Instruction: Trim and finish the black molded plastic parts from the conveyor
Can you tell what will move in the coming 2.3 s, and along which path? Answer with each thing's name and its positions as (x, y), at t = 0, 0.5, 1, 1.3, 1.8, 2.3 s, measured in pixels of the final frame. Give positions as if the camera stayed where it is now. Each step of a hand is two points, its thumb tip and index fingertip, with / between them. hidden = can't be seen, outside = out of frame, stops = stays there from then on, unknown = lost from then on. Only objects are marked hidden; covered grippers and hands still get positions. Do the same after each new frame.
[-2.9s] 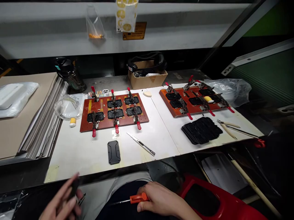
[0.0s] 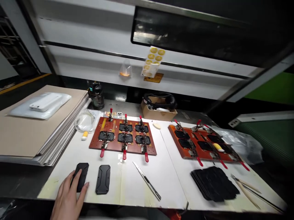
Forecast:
black molded plastic cover: (81, 176) (82, 168) (79, 171) (79, 171) (79, 171) (79, 176)
small clear plastic bag: hidden hidden (83, 119) (77, 120) (50, 157) (38, 192)
left hand: (85, 184)/(81, 171) (93, 177)/(92, 165) (90, 176)/(89, 161) (85, 175)/(79, 162) (54, 163)/(60, 165) (40, 198)/(39, 208)

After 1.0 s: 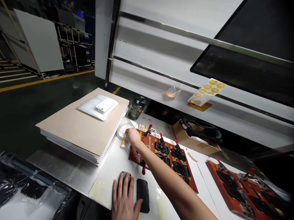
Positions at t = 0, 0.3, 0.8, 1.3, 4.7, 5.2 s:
black molded plastic cover: (125, 180) (125, 180) (125, 180) (125, 190) hidden hidden
small clear plastic bag: (125, 128) (124, 129) (118, 165) (96, 194) hidden hidden
left hand: (134, 194)/(134, 177) (133, 193)/(130, 176) (124, 175)/(123, 176) (98, 202)/(95, 212) unknown
right hand: (124, 133)/(126, 133) (126, 131)/(126, 131) (123, 172)/(123, 173) (121, 200)/(122, 173) (125, 132)/(128, 130) (131, 128)/(130, 129)

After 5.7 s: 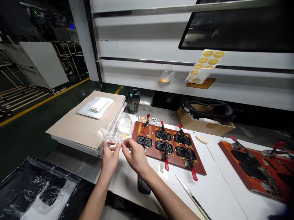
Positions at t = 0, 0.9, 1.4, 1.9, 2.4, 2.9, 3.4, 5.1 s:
black molded plastic cover: (143, 185) (143, 185) (143, 185) (147, 187) (120, 197) (117, 193) (127, 182) hidden
small clear plastic bag: (112, 137) (121, 173) (117, 178) (113, 183) (111, 183) (119, 190) (123, 189) hidden
right hand: (124, 144)/(124, 146) (125, 170)/(125, 170) (126, 179)/(124, 174) (149, 184)/(150, 174) (127, 196)/(131, 205) (123, 214)/(120, 187) (123, 198)/(119, 196) unknown

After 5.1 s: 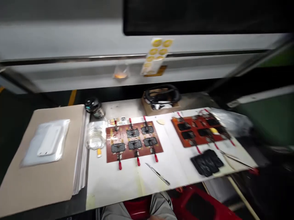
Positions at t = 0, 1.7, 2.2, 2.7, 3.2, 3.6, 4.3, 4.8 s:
black molded plastic cover: hidden outside outside outside outside (293, 137) (212, 126) (211, 126)

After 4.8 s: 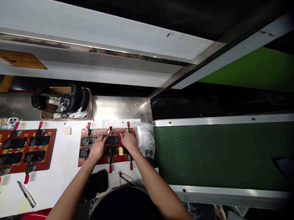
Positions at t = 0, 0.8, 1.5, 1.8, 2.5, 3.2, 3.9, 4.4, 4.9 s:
black ribbed plastic cover: (89, 141) (89, 141) (89, 141) (89, 141) (89, 141) (112, 207) outside (117, 206) (123, 213)
cream-handled cutting pliers: (123, 177) (123, 177) (123, 177) (123, 177) (123, 177) (123, 177) (123, 185) outside outside
left hand: (107, 143)/(109, 136) (107, 142)/(109, 135) (107, 143)/(109, 136) (83, 146)/(87, 139) (86, 144)/(88, 138) (122, 219)/(119, 199) outside outside/(121, 212) outside

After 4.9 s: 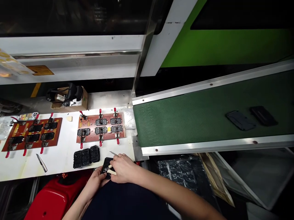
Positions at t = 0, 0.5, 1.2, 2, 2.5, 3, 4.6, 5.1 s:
black ribbed plastic cover: (107, 167) (109, 170) (109, 168) (103, 170) (106, 168) (103, 162) (83, 154) hidden
cream-handled cutting pliers: (111, 170) (113, 173) (113, 171) (108, 168) (129, 164) (125, 151) stops
left hand: (110, 173)/(110, 167) (110, 178)/(112, 171) (110, 176)/(111, 171) (109, 176)/(111, 170) (107, 174)/(108, 167) (104, 167)/(104, 164) (85, 156)/(91, 150) (85, 195)/(89, 190)
right hand: (111, 176)/(113, 166) (113, 179)/(116, 172) (115, 175)/(117, 164) (106, 173)/(108, 170) (134, 164)/(134, 164) (108, 159)/(110, 161) (163, 138)/(161, 139) unknown

